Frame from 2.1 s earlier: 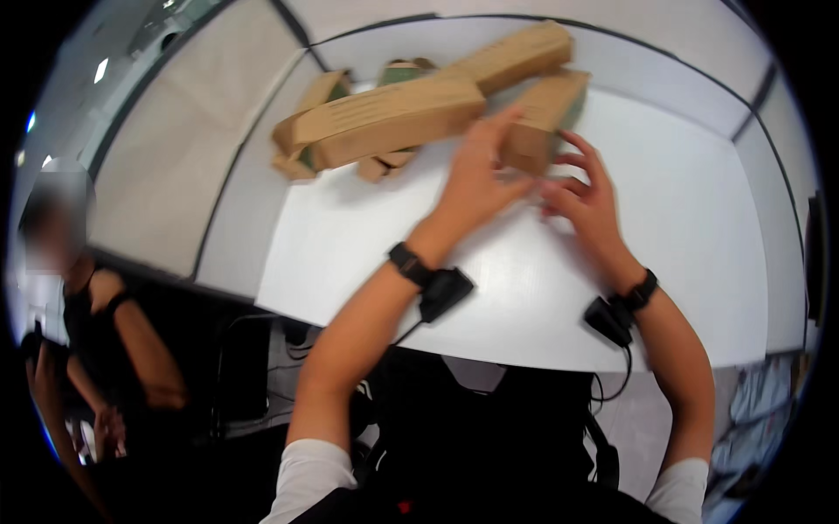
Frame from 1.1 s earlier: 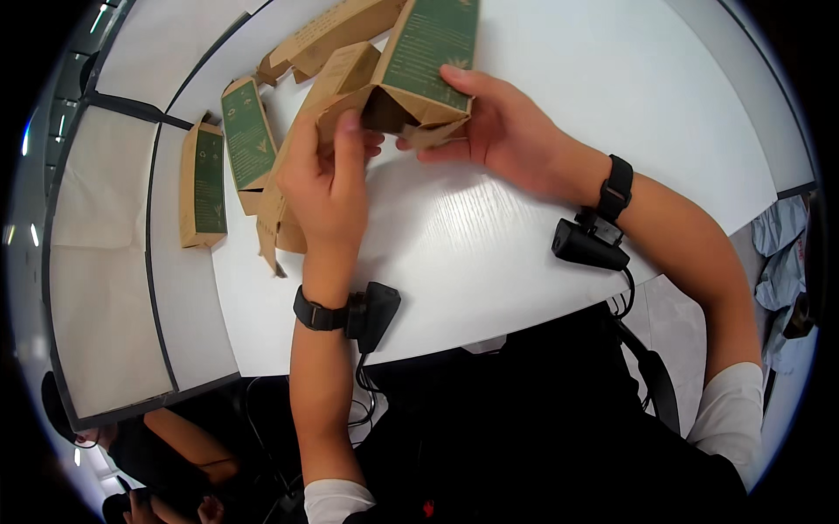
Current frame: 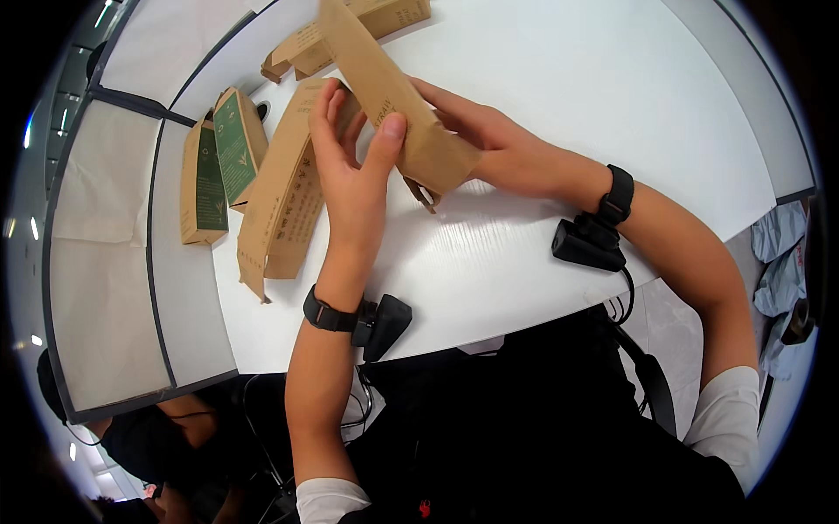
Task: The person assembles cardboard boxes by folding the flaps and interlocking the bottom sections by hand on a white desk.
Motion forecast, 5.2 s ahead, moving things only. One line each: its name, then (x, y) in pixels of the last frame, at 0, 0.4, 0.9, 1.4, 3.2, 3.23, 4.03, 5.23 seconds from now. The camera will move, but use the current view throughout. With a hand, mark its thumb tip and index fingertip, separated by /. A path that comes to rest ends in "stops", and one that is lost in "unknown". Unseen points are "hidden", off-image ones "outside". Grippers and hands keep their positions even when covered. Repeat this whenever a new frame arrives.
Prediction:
brown and green cardboard box: (391, 102) (380, 96) (666, 7) (660, 20) stops
brown and green cardboard box: (283, 183) (283, 183) (296, 158) (322, 163) (375, 97) (374, 98) (697, 48) (680, 35)
brown and green cardboard box: (239, 144) (239, 144) (239, 144) (239, 144) (239, 144) (239, 144) (235, 120) (336, 79)
left hand: (391, 116)/(333, 82) (399, 135)/(333, 79) (308, 216)/(245, 166) (306, 210)/(272, 142) (386, 143)/(375, 125) (385, 145)/(377, 131) (256, 151)/(232, 103) (343, 144)/(323, 99)
right hand: (430, 156)/(400, 76) (439, 116)/(436, 81) outside (399, 256)/(306, 97) (417, 148)/(415, 102) (421, 131)/(426, 100) outside (418, 146)/(408, 101)

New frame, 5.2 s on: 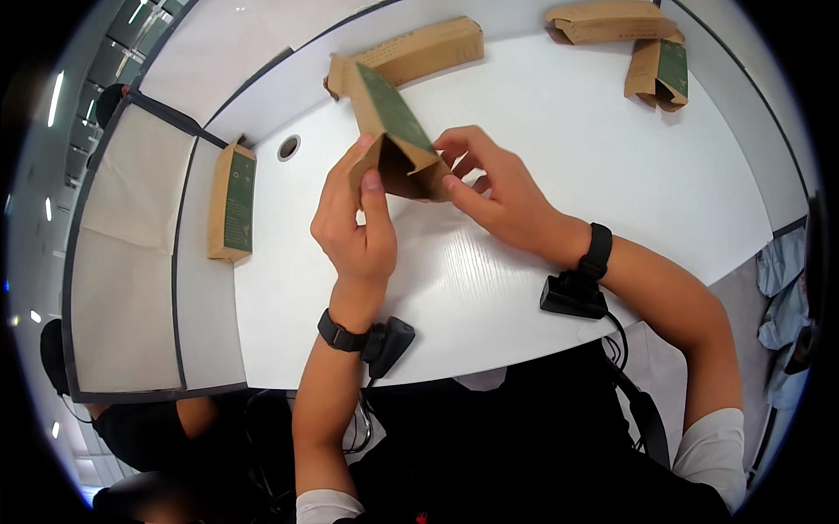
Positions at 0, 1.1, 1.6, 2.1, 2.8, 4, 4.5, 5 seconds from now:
brown and green cardboard box: (391, 128) (588, 15) (611, 56) stops
brown and green cardboard box: (232, 200) (234, 199) (391, 140) (404, 131) (409, 147) (398, 160) (406, 159) (402, 138)
left hand: (382, 181)/(369, 142) (246, 241)/(216, 234) (367, 173)/(366, 145) (408, 207)/(397, 150) (448, 196)/(435, 178) (407, 179)/(416, 197) (385, 192)/(387, 213) (399, 186)/(373, 149)
right hand: (444, 186)/(437, 148) (508, 107)/(496, 95) (431, 212)/(417, 136) (447, 192)/(417, 134) (449, 190)/(435, 135) (458, 171)/(454, 144) (460, 168)/(453, 163) (430, 197)/(434, 148)

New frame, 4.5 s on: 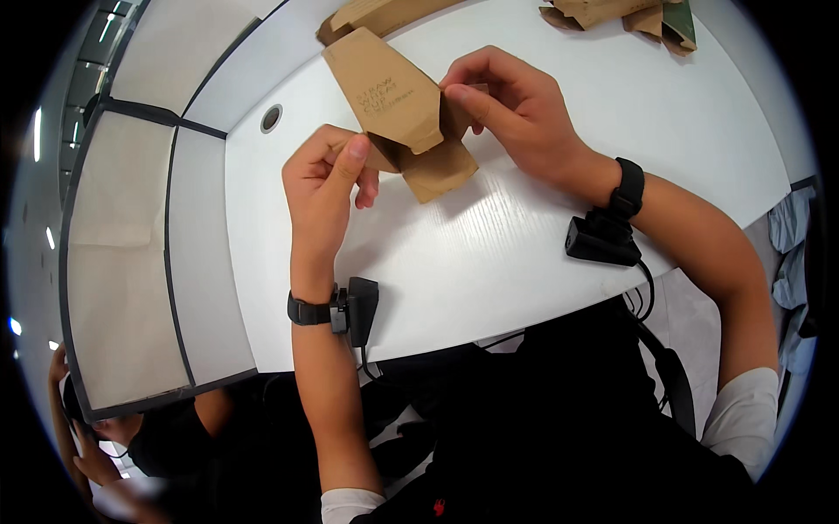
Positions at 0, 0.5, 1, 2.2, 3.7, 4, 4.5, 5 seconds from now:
brown and green cardboard box: (393, 107) (376, 84) (379, 85) (487, 80) (349, 149) (351, 152) (336, 143) (297, 127)
brown and green cardboard box: (383, 13) (383, 13) (383, 13) outside (511, 28) outside (538, 17) (538, 17)
left hand: (359, 136)/(367, 163) (380, 129)/(346, 93) (392, 173)/(402, 94) outside (368, 167)/(331, 131) (387, 173)/(345, 131) (284, 154)/(255, 138) (335, 185)/(268, 119)
right hand: (455, 93)/(445, 90) (420, 137)/(421, 81) (448, 137)/(410, 110) (526, 131)/(511, 116) (540, 69)/(543, 39) (619, 24)/(624, 22) (414, 117)/(417, 89) (348, 191)/(315, 90)

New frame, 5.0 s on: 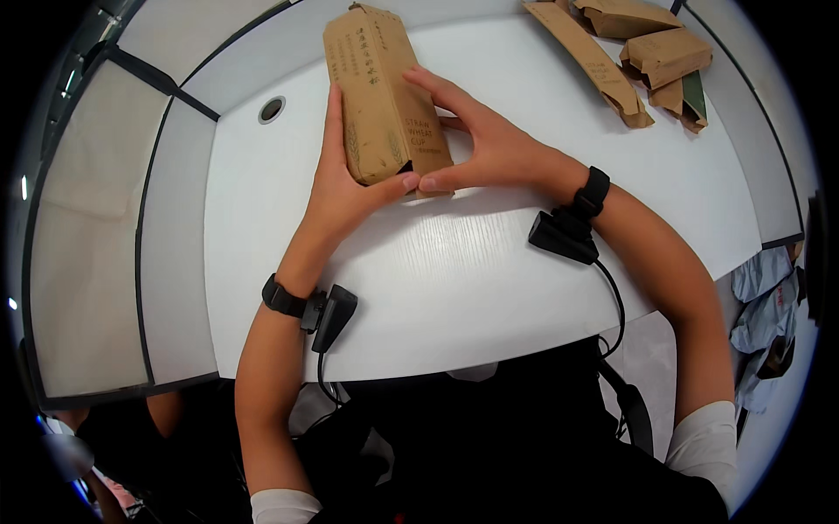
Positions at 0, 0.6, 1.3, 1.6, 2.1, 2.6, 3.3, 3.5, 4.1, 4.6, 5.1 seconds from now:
brown and green cardboard box: (383, 102) (410, 78) (431, 93) (433, 95) (441, 86) (428, 98) (422, 104) (425, 102) (438, 97) (438, 97) (437, 89)
left hand: (415, 170)/(339, 87) (400, 147)/(365, 86) (402, 146)/(389, 95) (398, 152)/(403, 97) (420, 148)/(425, 113) (426, 160)/(399, 99) (418, 158)/(400, 98) (418, 161)/(392, 96) (391, 152)/(378, 121) (408, 161)/(402, 145) (407, 151)/(404, 144)
right hand: (423, 180)/(407, 73) (437, 130)/(436, 41) (431, 149)/(431, 67) (432, 146)/(431, 64) (432, 144)/(415, 73) (454, 142)/(406, 87) (446, 158)/(401, 116) (446, 152)/(408, 109) (437, 134)/(426, 73) (440, 131)/(427, 71) (432, 132)/(426, 68)

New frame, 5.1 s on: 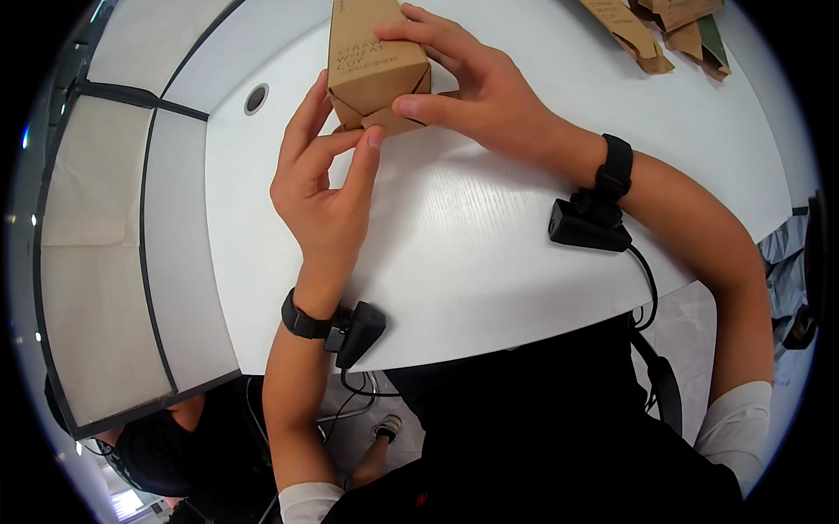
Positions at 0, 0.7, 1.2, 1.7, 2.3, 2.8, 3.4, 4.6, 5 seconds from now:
brown and green cardboard box: (378, 59) (373, 69) (371, 65) (373, 65) (369, 61) (256, 91) (215, 162) stops
brown and green cardboard box: (624, 29) (624, 29) (624, 29) (624, 29) (624, 29) (624, 29) outside (246, 178) (276, 108)
left hand: (376, 137)/(372, 129) (371, 129)/(368, 138) (358, 131)/(338, 118) (355, 133)/(326, 113) (368, 132)/(288, 76) (245, 140)/(183, 125) (237, 316)/(164, 327) (244, 319)/(159, 282) (306, 152)/(287, 97)
right hand: (400, 111)/(381, 32) (408, 123)/(381, 36) (407, 137)/(376, 21) (412, 126)/(380, 26) (413, 127)/(373, 28) (451, 137)/(391, 50) (648, 10)/outside (312, 222)/(143, 214) (353, 177)/(273, 107)

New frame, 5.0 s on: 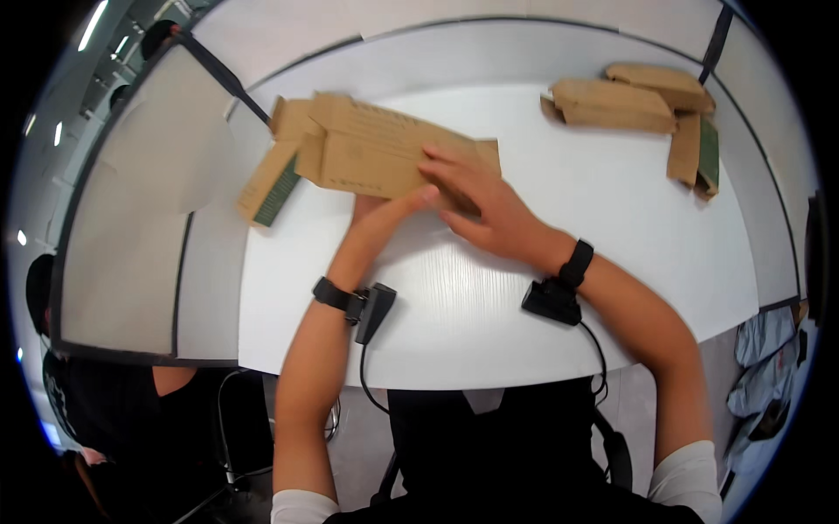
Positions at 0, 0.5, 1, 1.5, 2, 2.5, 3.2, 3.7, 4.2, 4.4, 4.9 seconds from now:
brown and green cardboard box: (387, 151) (391, 157) (407, 154) (411, 173) (429, 167) (424, 152) (393, 169) (378, 169) (396, 173) (394, 173) (405, 168)
left hand: (433, 191)/(419, 153) (411, 185)/(406, 159) (418, 163)/(400, 140) (393, 159)/(366, 140) (424, 216)/(395, 149) (403, 185)/(407, 157) (349, 218)/(354, 192) (338, 219)/(343, 195) (352, 219)/(357, 194) (351, 218)/(358, 192) (357, 212)/(367, 186)
right hand: (451, 214)/(428, 160) (435, 226)/(447, 152) (441, 205)/(447, 170) (439, 182)/(442, 143) (419, 233)/(403, 164) (459, 211)/(451, 170) (539, 481)/(540, 475) (509, 465)/(507, 475) (520, 487)/(524, 468) (513, 480)/(517, 458) (500, 465)/(504, 442)

